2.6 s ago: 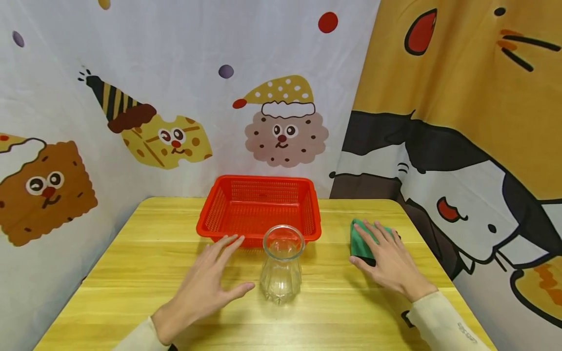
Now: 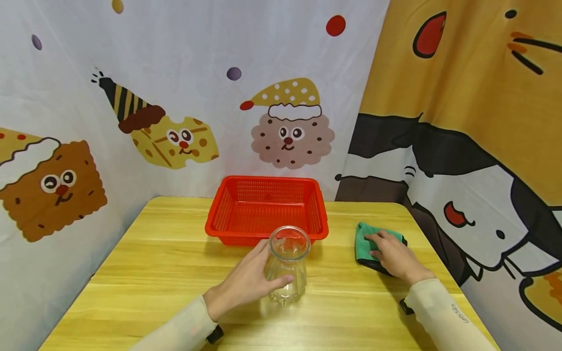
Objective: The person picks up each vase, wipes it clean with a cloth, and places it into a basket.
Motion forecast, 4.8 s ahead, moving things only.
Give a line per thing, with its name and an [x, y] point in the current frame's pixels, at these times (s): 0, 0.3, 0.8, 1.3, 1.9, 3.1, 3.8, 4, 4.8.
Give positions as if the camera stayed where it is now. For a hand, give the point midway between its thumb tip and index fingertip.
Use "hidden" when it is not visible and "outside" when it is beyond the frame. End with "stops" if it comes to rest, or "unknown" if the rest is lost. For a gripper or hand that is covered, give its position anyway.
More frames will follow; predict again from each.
green and black cloth: [375, 247] [375, 247] [374, 249] [372, 250] [368, 249] [355, 256] [344, 261] [338, 262] [315, 265]
right hand: [370, 246] [370, 247] [371, 249] [372, 250] [370, 247] [358, 252] [347, 260] [342, 261] [314, 256]

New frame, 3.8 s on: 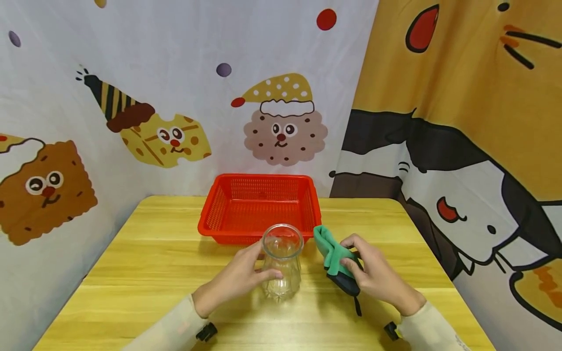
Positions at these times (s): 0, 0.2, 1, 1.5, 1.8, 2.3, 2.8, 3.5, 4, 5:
green and black cloth: [336, 259] [330, 260] [307, 263] [301, 264] [300, 263] [300, 264] [300, 265] [301, 269] [304, 276] [305, 283]
right hand: [341, 258] [335, 259] [307, 254] [303, 256] [303, 257] [301, 260] [300, 264] [302, 271] [304, 275] [305, 283]

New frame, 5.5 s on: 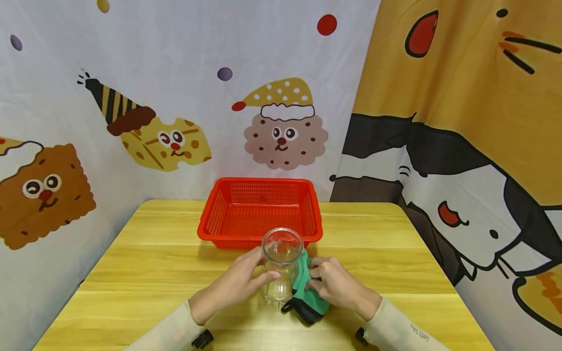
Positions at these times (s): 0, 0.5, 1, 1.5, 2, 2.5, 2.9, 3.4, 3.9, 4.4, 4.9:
green and black cloth: [306, 290] [305, 288] [304, 284] [302, 274] [303, 273] [302, 268] [302, 268] [301, 269] [301, 271] [302, 274] [303, 279]
right hand: [305, 287] [304, 284] [303, 279] [303, 270] [304, 266] [306, 261] [305, 262] [304, 263] [304, 265] [304, 267] [306, 273]

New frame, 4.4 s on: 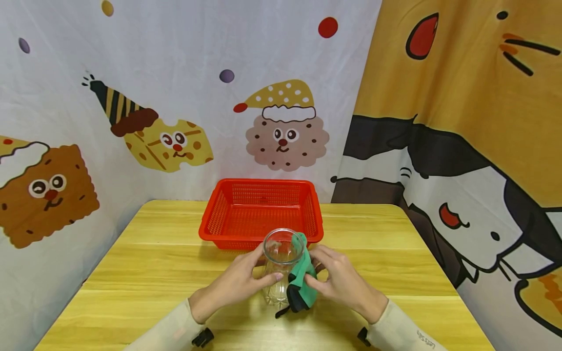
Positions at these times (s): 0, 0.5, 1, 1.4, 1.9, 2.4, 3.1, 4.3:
green and black cloth: [302, 274] [303, 279] [305, 283] [306, 287] [307, 288] [307, 290] [305, 289] [300, 275]
right hand: [305, 268] [306, 273] [308, 279] [310, 283] [313, 288] [308, 287] [304, 281] [301, 266]

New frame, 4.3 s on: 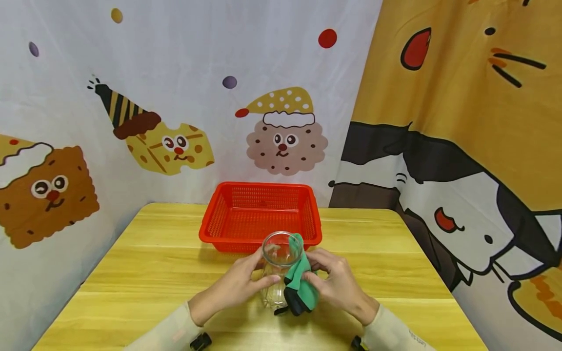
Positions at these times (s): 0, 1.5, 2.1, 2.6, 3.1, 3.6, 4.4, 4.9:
green and black cloth: [300, 276] [299, 271] [301, 272] [302, 278] [306, 287] stops
right hand: [301, 267] [301, 267] [305, 271] [307, 277] [310, 285] stops

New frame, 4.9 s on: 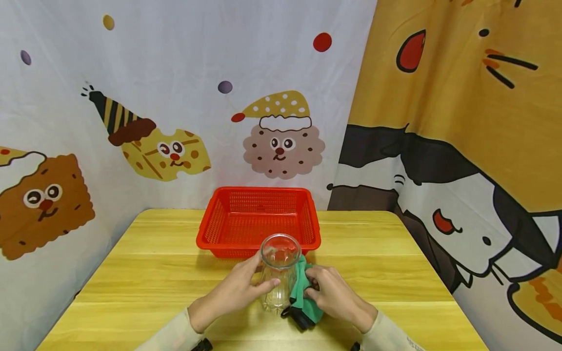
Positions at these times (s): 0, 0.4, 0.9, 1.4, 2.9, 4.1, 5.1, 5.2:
green and black cloth: [304, 294] [303, 292] [302, 291] [301, 291] [299, 273] [314, 268] stops
left hand: [281, 264] [281, 263] [281, 264] [281, 264] [279, 262] [284, 266] [271, 268] [270, 269]
right hand: [308, 294] [305, 292] [302, 288] [301, 288] [304, 270] [324, 268] stops

